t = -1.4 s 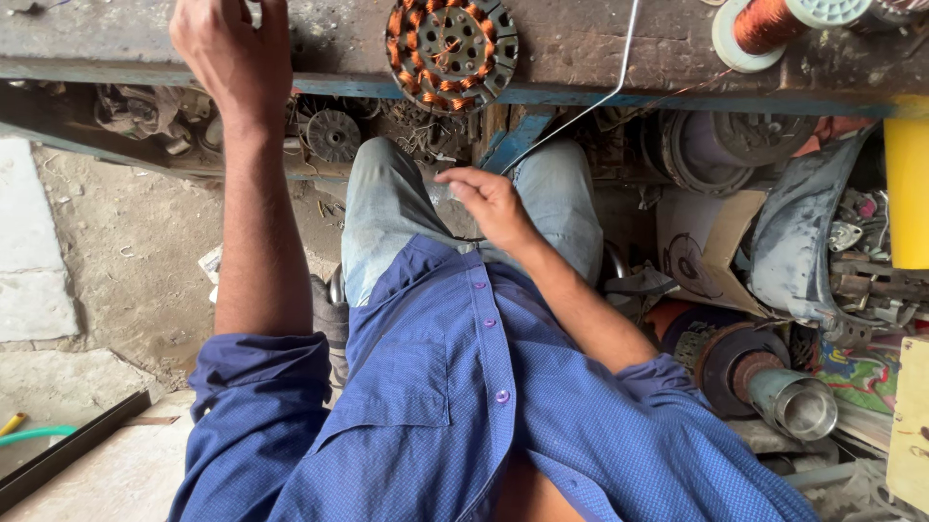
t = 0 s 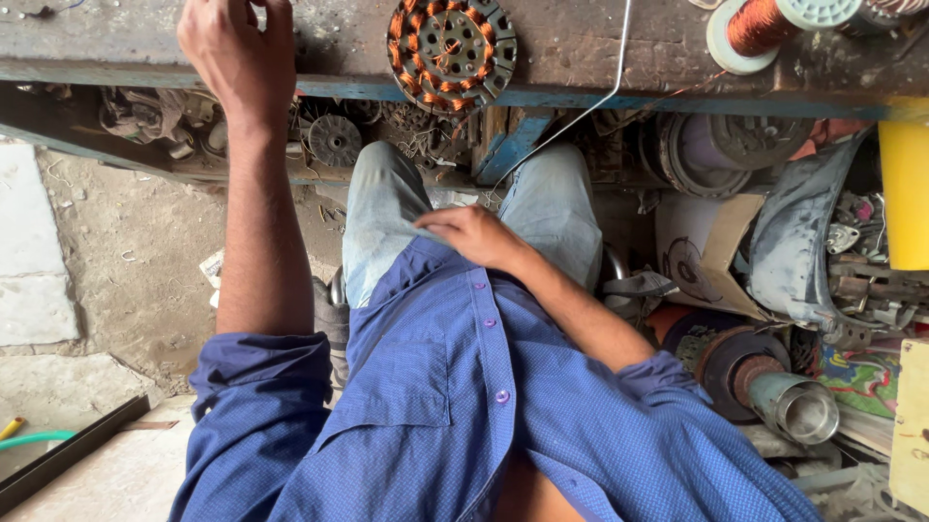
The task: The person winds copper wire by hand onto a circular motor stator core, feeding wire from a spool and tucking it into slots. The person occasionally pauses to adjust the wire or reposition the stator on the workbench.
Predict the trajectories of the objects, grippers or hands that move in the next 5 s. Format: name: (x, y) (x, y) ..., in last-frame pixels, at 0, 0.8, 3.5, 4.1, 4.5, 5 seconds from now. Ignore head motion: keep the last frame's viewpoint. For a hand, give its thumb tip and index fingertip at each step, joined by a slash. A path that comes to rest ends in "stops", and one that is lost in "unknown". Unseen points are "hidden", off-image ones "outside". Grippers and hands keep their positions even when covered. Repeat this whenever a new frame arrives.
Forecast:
thin copper wire strand: (453, 139) hidden (503, 132) (439, 169) (482, 177) (539, 128)
left hand: outside/(254, 18) outside/(253, 4) outside outside unknown
right hand: (432, 228)/(419, 221) (608, 225)/(594, 219) (533, 162)/(507, 158) (443, 211)/(431, 203) (524, 195)/(511, 189) (576, 194)/(552, 185)

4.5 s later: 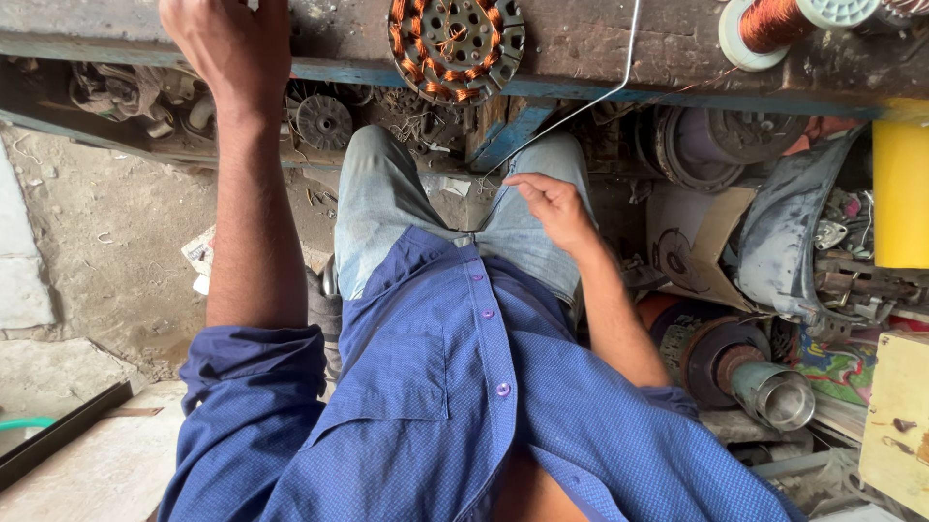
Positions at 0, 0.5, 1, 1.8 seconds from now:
thin copper wire strand: (479, 171) (544, 125) (556, 128) (573, 131)
right hand: (521, 191)/(508, 184) (580, 193)/(555, 183) (417, 226)/(411, 231) (665, 176)/(636, 165)

